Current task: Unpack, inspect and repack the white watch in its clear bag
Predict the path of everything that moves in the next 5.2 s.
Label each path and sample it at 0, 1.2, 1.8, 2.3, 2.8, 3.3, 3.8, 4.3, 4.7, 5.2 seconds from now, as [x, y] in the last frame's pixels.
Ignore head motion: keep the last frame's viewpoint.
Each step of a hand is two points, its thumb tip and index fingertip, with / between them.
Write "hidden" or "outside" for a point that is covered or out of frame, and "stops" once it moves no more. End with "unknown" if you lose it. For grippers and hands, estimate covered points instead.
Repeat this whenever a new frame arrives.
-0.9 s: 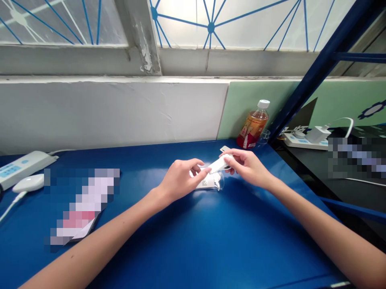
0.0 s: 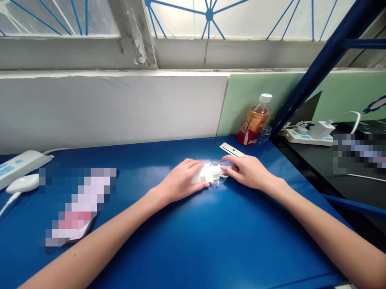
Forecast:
right hand: [224, 167]/[222, 162] [227, 175]/[215, 174] [223, 184]/[214, 174] [221, 188]/[214, 176] [223, 182]/[214, 169] [220, 183]/[211, 172] [220, 184]/[211, 173] [217, 185]/[210, 178] [227, 171]/[215, 166] [230, 170]/[224, 171]

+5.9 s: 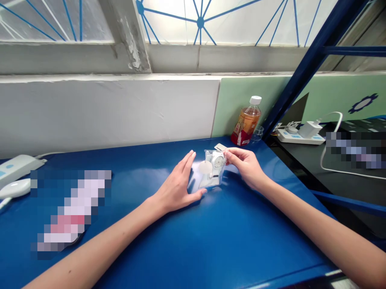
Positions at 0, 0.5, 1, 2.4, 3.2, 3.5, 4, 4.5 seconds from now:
white wristwatch: [218, 162] [207, 166] [204, 170] [204, 171] [203, 174] stops
clear plastic bag with white label: [212, 169] [207, 173] [203, 175] [201, 173] [200, 176] stops
left hand: [203, 190]/[197, 154] [201, 189]/[198, 154] [202, 188]/[196, 160] [195, 183]/[196, 164] [194, 189]/[195, 167] [195, 189]/[195, 167] [195, 188]/[194, 166] [160, 173]/[152, 160]
right hand: [225, 154]/[222, 159] [211, 154]/[210, 160] [211, 173]/[206, 160] [212, 174]/[209, 160] [215, 190]/[208, 158] [216, 189]/[209, 163] [215, 187]/[209, 164] [214, 186]/[208, 164]

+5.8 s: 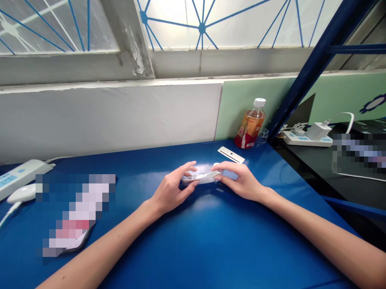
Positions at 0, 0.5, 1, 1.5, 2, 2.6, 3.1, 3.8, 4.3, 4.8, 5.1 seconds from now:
white wristwatch: hidden hidden hidden hidden hidden hidden hidden [217, 177] [215, 181] [227, 172] [223, 171]
clear plastic bag with white label: [202, 175] [203, 184] [201, 186] [201, 186] [202, 184] [203, 184] [199, 183] [198, 182] [194, 184] stops
left hand: [194, 182]/[196, 164] [199, 198]/[201, 172] [196, 205]/[196, 170] [196, 205]/[196, 170] [201, 197]/[201, 172] [199, 197]/[199, 175] [195, 201]/[191, 171] [195, 198]/[191, 173] [192, 199]/[189, 172] [190, 197]/[188, 173] [190, 198]/[187, 174]
right hand: [217, 177]/[211, 171] [214, 184]/[207, 170] [218, 200]/[208, 169] [218, 198]/[209, 168] [209, 184]/[204, 172] [220, 178]/[206, 169] [219, 186]/[211, 177] [224, 183]/[219, 176] [215, 192]/[209, 180] [222, 178]/[223, 175] [217, 171]/[215, 174]

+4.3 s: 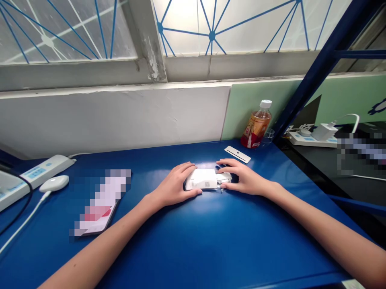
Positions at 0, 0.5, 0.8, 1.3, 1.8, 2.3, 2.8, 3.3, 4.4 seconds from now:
white wristwatch: [223, 177] [235, 169] [231, 166] [219, 151] [208, 153] [206, 157] [208, 155] stops
clear plastic bag with white label: [203, 179] [203, 178] [204, 179] [204, 180] [191, 172] stops
left hand: [201, 193]/[198, 168] [200, 191]/[197, 169] [199, 192]/[197, 170] [203, 192]/[197, 163] [215, 166]/[218, 173] [215, 169]/[223, 179] [214, 169]/[226, 178] [212, 172]/[224, 178] [210, 167]/[220, 173]
right hand: [223, 187]/[217, 176] [231, 173]/[231, 171] [226, 167]/[223, 170] [213, 134]/[205, 138] [208, 134]/[196, 131] [208, 137]/[190, 147] [208, 139]/[192, 147] [212, 132]/[191, 150] [209, 139]/[196, 146]

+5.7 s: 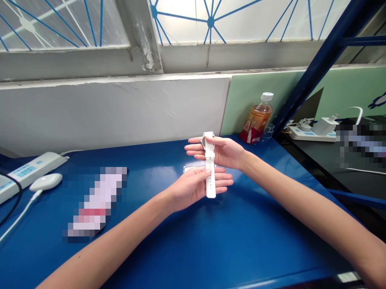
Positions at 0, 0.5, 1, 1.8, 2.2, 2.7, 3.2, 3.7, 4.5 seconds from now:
white wristwatch: [209, 153] [208, 151] [208, 153] [216, 141] [206, 146] [207, 153] [206, 156] [198, 150] [223, 165]
clear plastic bag with white label: [189, 169] [189, 169] [189, 169] [189, 169] [189, 169] [189, 169] [189, 169] [189, 169] [205, 178]
left hand: [216, 170]/[227, 171] [214, 168]/[224, 170] [215, 171]/[226, 172] [182, 146]/[206, 151] [210, 164]/[213, 159] [214, 166]/[219, 169] [215, 167]/[221, 174] [202, 162]/[205, 160] [208, 191]/[209, 168]
right hand: [204, 137]/[190, 143] [211, 128]/[190, 142] [213, 127]/[189, 144] [218, 117]/[216, 129] [206, 126]/[195, 138] [207, 129]/[192, 140] [215, 119]/[191, 144] [207, 145]/[196, 139] [230, 162]/[225, 160]

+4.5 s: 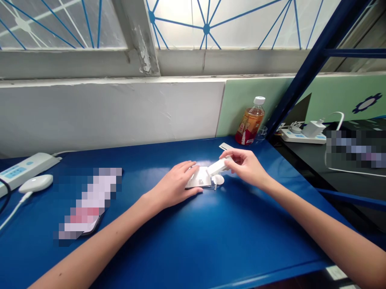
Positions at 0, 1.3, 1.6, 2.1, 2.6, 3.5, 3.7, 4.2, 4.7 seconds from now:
white wristwatch: [218, 166] [208, 172] [209, 173] [208, 173] hidden hidden hidden hidden hidden
right hand: [224, 163]/[220, 161] [217, 177]/[210, 178] [216, 175]/[210, 177] [223, 179]/[212, 178] [224, 178]/[210, 176] [218, 173]/[209, 168] [213, 182]/[205, 173] [212, 182]/[204, 174] [210, 184]/[202, 175]

